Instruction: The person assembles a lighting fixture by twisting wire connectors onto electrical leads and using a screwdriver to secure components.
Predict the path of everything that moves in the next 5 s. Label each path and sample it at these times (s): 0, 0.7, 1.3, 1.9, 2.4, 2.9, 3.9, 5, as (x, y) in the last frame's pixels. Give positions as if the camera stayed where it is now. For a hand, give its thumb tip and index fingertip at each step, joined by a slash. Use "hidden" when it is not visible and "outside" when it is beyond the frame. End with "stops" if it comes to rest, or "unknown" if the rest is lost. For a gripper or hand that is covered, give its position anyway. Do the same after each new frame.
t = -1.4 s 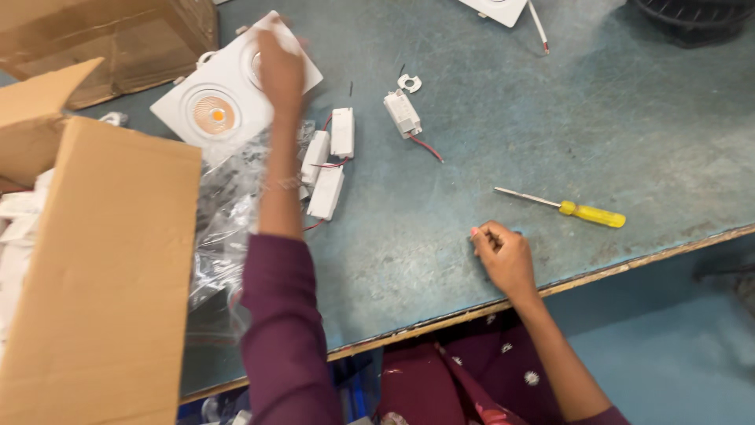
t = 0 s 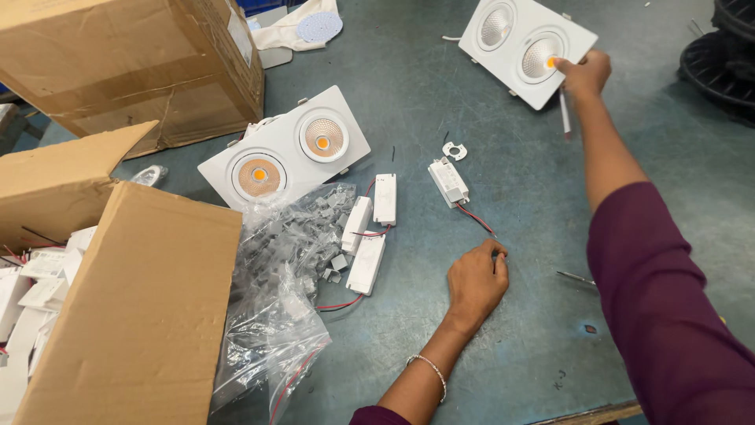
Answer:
white twin downlight fixture: (523, 45) (604, 327) (494, 384) (446, 301) (458, 344) (463, 329) (445, 313) (444, 306)
left hand: (502, 256)/(500, 254) (486, 265)/(526, 256) (453, 355)/(445, 335) (399, 304)/(391, 287) (467, 387)/(455, 328) (475, 351)/(445, 327) (460, 312)/(420, 299) (532, 363)/(526, 361)
right hand: (555, 59)/(568, 61) (628, 391)/(658, 405) outside outside (489, 384)/(484, 352) (487, 375)/(487, 359) (541, 354)/(536, 346) (548, 365)/(552, 352)

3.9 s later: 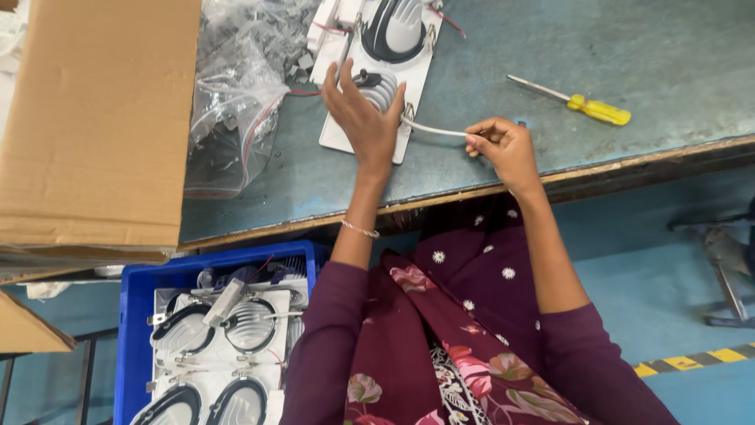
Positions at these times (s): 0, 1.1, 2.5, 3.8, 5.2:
left hand: (400, 86)/(359, 64) (458, 138)/(454, 141) (455, 143)/(452, 142) (458, 152)/(452, 150) (464, 157)/(458, 156)
right hand: (469, 137)/(467, 132) (473, 146)/(479, 135) (468, 151)/(471, 148) (478, 158)/(480, 152) (484, 159)/(476, 150)

